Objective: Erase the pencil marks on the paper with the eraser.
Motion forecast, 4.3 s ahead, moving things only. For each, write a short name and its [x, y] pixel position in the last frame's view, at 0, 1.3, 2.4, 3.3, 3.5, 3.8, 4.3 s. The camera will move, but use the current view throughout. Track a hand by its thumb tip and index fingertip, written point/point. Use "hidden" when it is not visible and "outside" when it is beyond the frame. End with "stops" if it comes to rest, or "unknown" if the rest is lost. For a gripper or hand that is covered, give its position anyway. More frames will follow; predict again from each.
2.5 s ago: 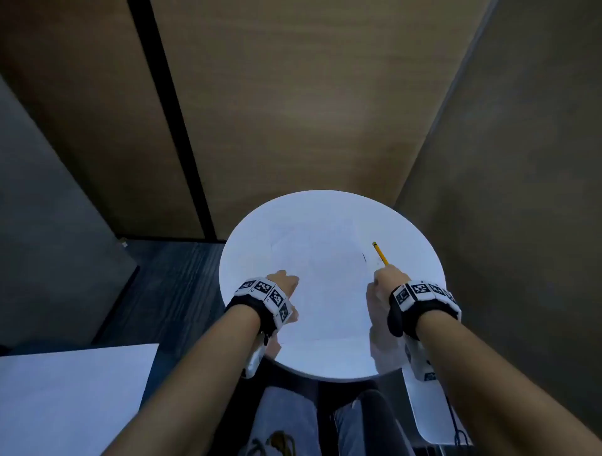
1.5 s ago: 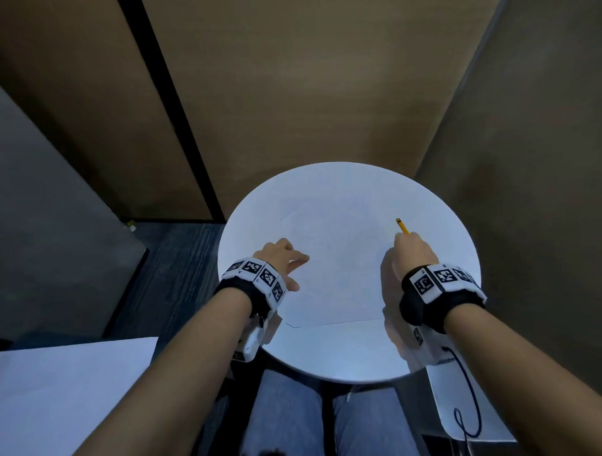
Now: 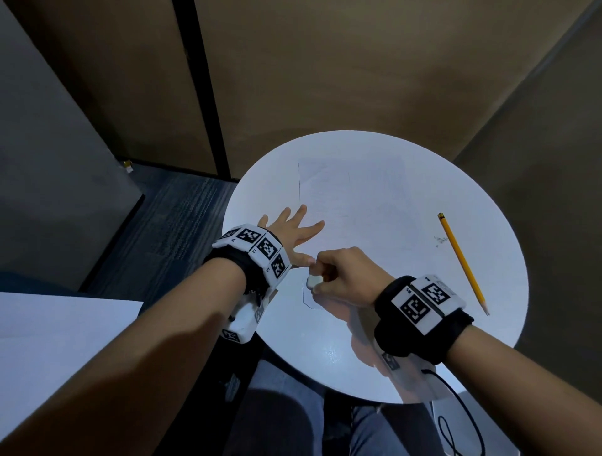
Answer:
right hand: [314, 283]/[318, 279] [306, 278]/[308, 280] [307, 281]/[311, 281] [308, 280]/[319, 278] [307, 270]/[314, 270] stops

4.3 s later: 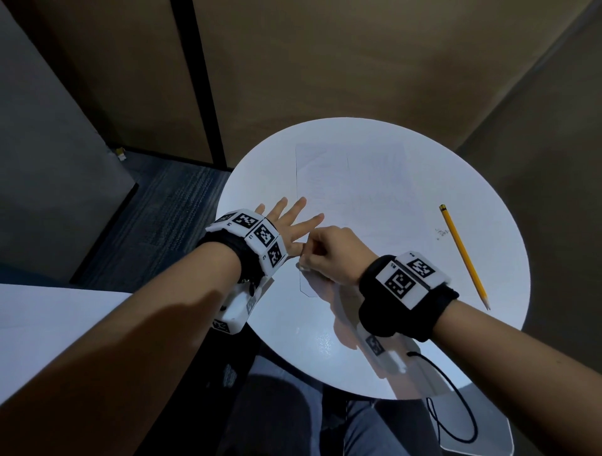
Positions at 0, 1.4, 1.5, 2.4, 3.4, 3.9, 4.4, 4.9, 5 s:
small white eraser: [301, 266] [298, 273] [297, 266] [311, 279] [318, 286] [325, 279] [321, 270] [327, 291] [324, 273]
left hand: [299, 257]/[321, 215] [301, 252]/[319, 215] [301, 254]/[321, 215] [315, 248]/[320, 214] [322, 252]/[321, 208] [326, 249]/[329, 209] stops
right hand: [300, 259]/[312, 259] [295, 263]/[306, 264] [298, 255]/[307, 258] [310, 271]/[316, 272] [318, 277]/[321, 284] [323, 272]/[334, 274] [320, 260]/[329, 264] [323, 279]/[336, 283] [325, 263]/[331, 268]

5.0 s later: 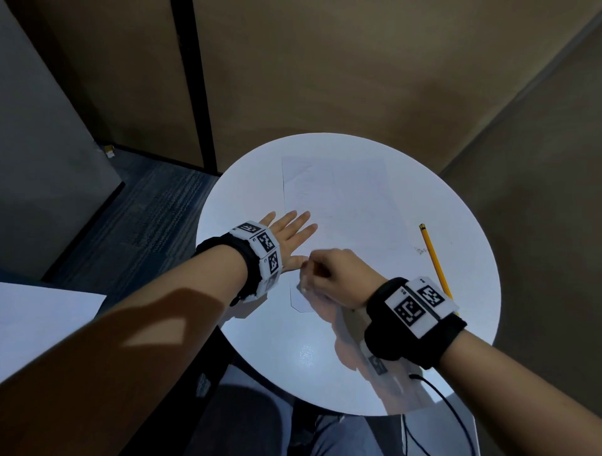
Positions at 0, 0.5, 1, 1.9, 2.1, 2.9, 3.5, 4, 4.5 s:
small white eraser: [303, 285] [307, 299] [308, 283] [313, 281] [317, 305] [309, 280] [307, 291] [301, 276] [296, 276]
right hand: [304, 274]/[310, 280] [305, 288]/[319, 291] [307, 270]/[314, 274] [315, 274]/[321, 278] [315, 291]/[323, 297] [310, 270]/[319, 275] [308, 282]/[313, 284] [301, 266]/[311, 269] [298, 265]/[308, 270]

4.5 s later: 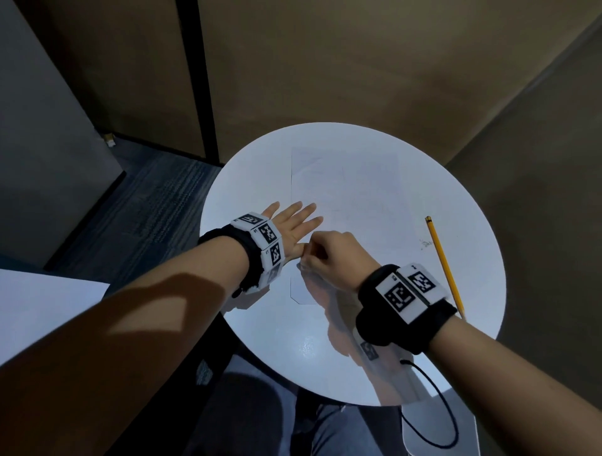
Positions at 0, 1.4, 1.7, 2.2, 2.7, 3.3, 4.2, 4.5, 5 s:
small white eraser: [301, 266] [300, 266] [299, 272] [294, 294] [309, 270] [353, 254] [321, 298] [326, 287] [323, 271]
white sheet of paper: [347, 221] [347, 221] [347, 221] [347, 221] [347, 221] [348, 224] [351, 234] stops
left hand: [310, 242]/[320, 215] [311, 247]/[319, 216] [310, 245]/[320, 217] [309, 244]/[320, 216] [311, 244]/[320, 216] [322, 247]/[316, 222] [327, 252]/[336, 221] [327, 247]/[339, 217] [325, 247]/[331, 210]
right hand: [303, 255]/[313, 261] [300, 254]/[309, 255] [300, 262]/[307, 267] [293, 287]/[290, 288] [310, 260]/[317, 264] [354, 246]/[355, 252] [320, 287]/[331, 289] [322, 279]/[333, 282] [320, 263]/[325, 267]

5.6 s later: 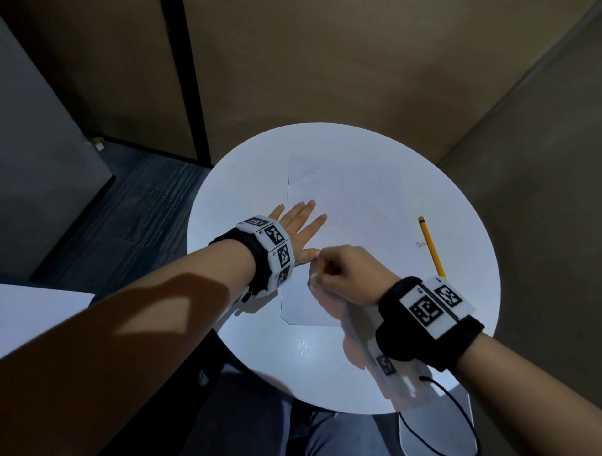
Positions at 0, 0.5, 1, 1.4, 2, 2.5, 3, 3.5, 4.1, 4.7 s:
small white eraser: [312, 282] [311, 290] [313, 291] [320, 268] [324, 286] [321, 275] [325, 292] [326, 268] [333, 271] [337, 294]
right hand: [311, 276]/[315, 280] [312, 280]/[318, 285] [314, 278]/[318, 283] [318, 262]/[323, 264] [322, 276]/[327, 279] [319, 268]/[324, 271] [324, 282]/[331, 285] [323, 260]/[330, 262] [331, 265]/[338, 267] [335, 286]/[346, 290]

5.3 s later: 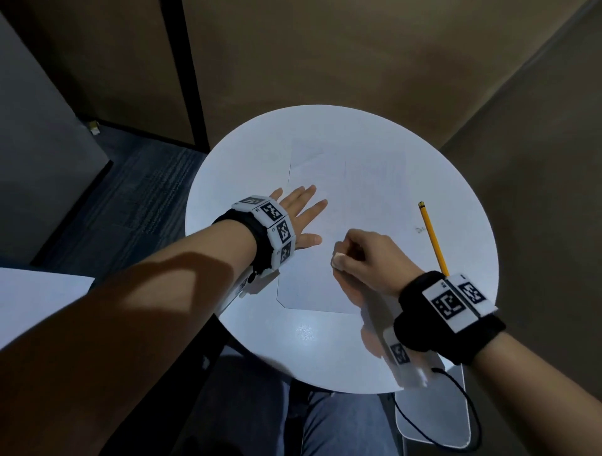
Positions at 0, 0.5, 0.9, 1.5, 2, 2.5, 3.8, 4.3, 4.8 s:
small white eraser: [335, 263] [332, 282] [330, 276] [324, 263] [317, 263] [307, 256] [303, 255] [305, 277] [298, 257]
left hand: [318, 237]/[323, 198] [319, 237]/[323, 199] [318, 236]/[322, 198] [321, 224]/[331, 197] [319, 234]/[334, 203] [317, 237]/[324, 196] [315, 235]/[324, 196] [318, 237]/[324, 197] [310, 224]/[319, 189]
right hand: [333, 253]/[342, 258] [330, 270]/[342, 274] [326, 261]/[335, 267] [320, 258]/[323, 256] [315, 253]/[322, 252] [307, 246]/[316, 249] [306, 244]/[315, 250] [305, 266]/[309, 270] [298, 246]/[299, 250]

